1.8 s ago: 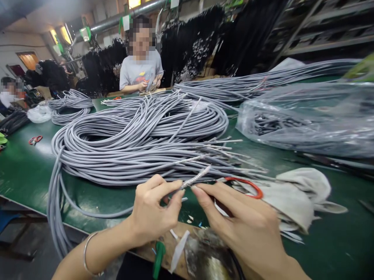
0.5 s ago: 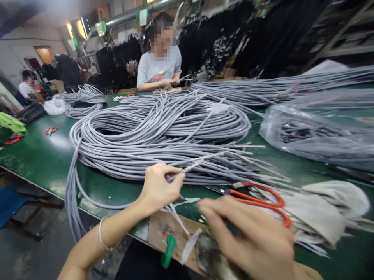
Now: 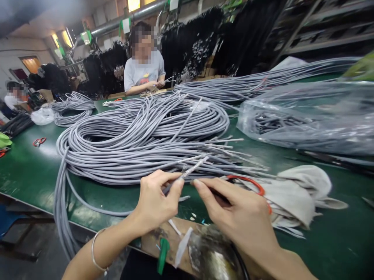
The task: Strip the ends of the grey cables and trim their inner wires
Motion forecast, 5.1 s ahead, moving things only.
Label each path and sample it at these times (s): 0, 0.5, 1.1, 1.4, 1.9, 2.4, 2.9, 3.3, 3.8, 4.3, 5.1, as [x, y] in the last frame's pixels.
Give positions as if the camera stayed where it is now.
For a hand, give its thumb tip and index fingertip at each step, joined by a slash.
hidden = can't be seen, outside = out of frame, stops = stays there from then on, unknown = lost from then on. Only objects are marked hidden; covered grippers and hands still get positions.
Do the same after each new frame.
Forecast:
grey cable with stripped end: [180, 177] [180, 179] [181, 174] [187, 180] [180, 173] [181, 174] [183, 175] [181, 174] [180, 174] [189, 180] [190, 181]
thin dark metal pick: [215, 193] [215, 218] [219, 194] [220, 197] [222, 201] [218, 195] [221, 197] [221, 198] stops
left hand: [181, 179]/[187, 176] [178, 179]/[184, 175] [187, 174]/[187, 179] [186, 181]/[191, 179] [174, 172]/[183, 178] [179, 176]/[186, 178] [182, 177]/[186, 177] [181, 177]/[185, 174] [181, 176]/[185, 172] [185, 182]/[190, 177] [187, 185]/[195, 181]
right hand: [197, 180]/[192, 187] [187, 203]/[181, 209] [195, 179]/[190, 187] [194, 178]/[189, 189] [200, 179]/[195, 184] [197, 179]/[194, 187] [196, 180]/[194, 191] [192, 182]/[191, 194] [190, 181]/[191, 193] [199, 183]/[192, 189] [201, 184]/[193, 189]

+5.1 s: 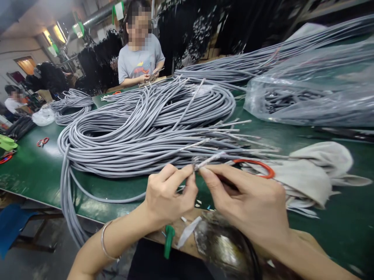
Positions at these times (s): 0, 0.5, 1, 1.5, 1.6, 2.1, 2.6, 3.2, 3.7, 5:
grey cable with stripped end: [193, 169] [189, 170] [181, 166] [185, 168] [185, 169] [187, 170] [191, 170] [178, 159] [186, 162] [190, 167]
thin dark metal pick: [228, 185] [232, 185] [236, 185] [235, 186] [234, 186] [232, 185] [229, 182] [228, 178] [226, 177] [228, 181]
left hand: [190, 173]/[198, 168] [186, 173]/[194, 172] [183, 168]/[186, 164] [186, 170]/[189, 166] [186, 170]/[189, 166] [188, 171]/[190, 166] [188, 174]/[196, 170] [177, 160]/[183, 159] [186, 166]/[190, 162] [185, 170]/[190, 165]
right hand: [204, 171]/[196, 177] [200, 172]/[194, 175] [212, 167]/[208, 174] [212, 171]/[208, 177] [211, 172]/[207, 177] [209, 170]/[206, 177] [202, 168]/[200, 176] [204, 164]/[201, 175] [199, 164]/[197, 178] [203, 168]/[200, 181]

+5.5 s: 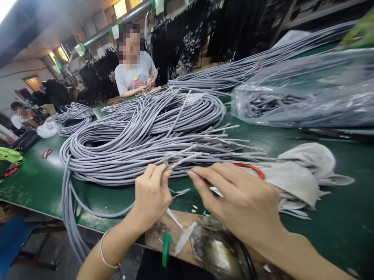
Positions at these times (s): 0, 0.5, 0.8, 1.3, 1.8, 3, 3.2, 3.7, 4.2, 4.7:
grey cable with stripped end: [168, 169] [179, 173] [154, 159] [173, 171] [175, 176] [168, 172] [168, 173] [169, 174] [172, 173] [165, 165]
thin dark metal pick: hidden hidden hidden hidden hidden [235, 184] [209, 184] [210, 181] [211, 200] [209, 191]
left hand: [165, 170]/[170, 168] [178, 176]/[185, 179] [159, 156]/[164, 168] [172, 172]/[178, 183] [174, 173]/[171, 191] [172, 171]/[176, 169] [174, 172]/[177, 168] [175, 173]/[179, 168] [174, 174]/[180, 167] [165, 170]/[172, 157]
right hand: [192, 169]/[193, 174] [190, 172]/[189, 179] [174, 230]/[176, 243] [193, 170]/[189, 173] [189, 172]/[188, 179] [204, 164]/[201, 171] [187, 172]/[184, 177] [191, 171]/[190, 178] [186, 188]/[185, 194] [188, 177]/[185, 184]

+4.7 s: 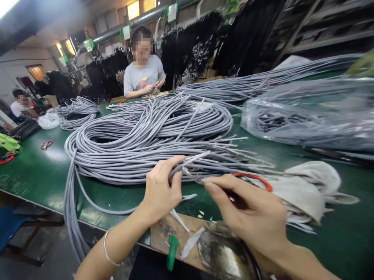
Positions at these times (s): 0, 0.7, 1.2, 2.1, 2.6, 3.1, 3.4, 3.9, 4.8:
grey cable with stripped end: [179, 167] [203, 183] [210, 209] [181, 170] [198, 180] [194, 179] [186, 176] [192, 179] [184, 172]
thin dark metal pick: [230, 197] [239, 180] [244, 170] [247, 239] [237, 201] hidden hidden hidden [222, 188]
left hand: [179, 172]/[187, 159] [210, 184]/[211, 185] [223, 214]/[213, 207] [186, 167]/[186, 182] [202, 182]/[196, 183] [204, 175]/[193, 193] [191, 176]/[194, 173] [194, 181]/[198, 177] [185, 171]/[190, 174]
right hand: [207, 181]/[204, 187] [215, 174]/[202, 169] [225, 160]/[214, 159] [206, 195]/[206, 203] [213, 175]/[211, 187] [227, 162]/[222, 164] [211, 177]/[207, 180] [214, 179]/[215, 183] [201, 177]/[196, 185]

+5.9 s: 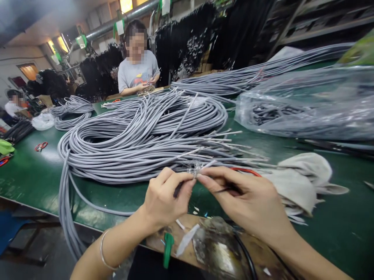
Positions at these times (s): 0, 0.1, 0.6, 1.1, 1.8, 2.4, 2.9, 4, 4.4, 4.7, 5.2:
grey cable with stripped end: [190, 177] [192, 179] [190, 180] [195, 179] [178, 176] [172, 171] [180, 177] [188, 180] [192, 179] [194, 178] [196, 182]
thin dark metal pick: [224, 189] [225, 190] [225, 189] [226, 179] [233, 186] hidden hidden hidden [231, 182] [231, 181] hidden
left hand: [193, 180]/[196, 180] [195, 181]/[197, 182] [197, 178]/[186, 179] [205, 185]/[199, 193] [184, 177]/[181, 176] [175, 171]/[174, 173] [182, 178]/[180, 178] [187, 184]/[195, 175] [184, 183]/[198, 188] [186, 181]/[197, 189] [184, 186]/[204, 198]
right hand: [199, 174]/[197, 180] [200, 175]/[199, 182] [196, 177]/[196, 186] [195, 173]/[198, 177] [215, 161]/[198, 172] [218, 167]/[220, 164] [212, 173]/[205, 180] [207, 168]/[210, 184] [208, 171]/[201, 174] [212, 171]/[204, 175] [207, 171]/[198, 170]

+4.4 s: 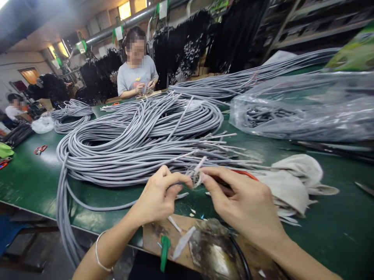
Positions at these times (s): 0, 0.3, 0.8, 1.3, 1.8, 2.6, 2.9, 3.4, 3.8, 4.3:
grey cable with stripped end: [187, 181] [188, 180] [191, 184] [179, 186] [181, 186] [185, 185] [181, 183] [189, 193] [188, 194] [178, 181]
thin dark metal pick: [223, 184] [223, 183] hidden hidden hidden hidden hidden hidden [252, 175] [238, 190]
left hand: [179, 185]/[193, 190] [181, 183]/[192, 191] [180, 188]/[199, 200] [181, 185]/[168, 179] [184, 186]/[179, 172] [174, 189]/[182, 198] [183, 180]/[170, 181] [188, 190]/[176, 184] [190, 191]/[184, 186] [179, 180]/[178, 175]
right hand: [202, 174]/[196, 176] [205, 173]/[198, 177] [201, 173]/[193, 173] [228, 145]/[219, 153] [190, 181]/[195, 169] [196, 175]/[195, 174] [198, 169]/[201, 171] [225, 155]/[191, 168] [202, 184]/[189, 171] [189, 184]/[186, 155]

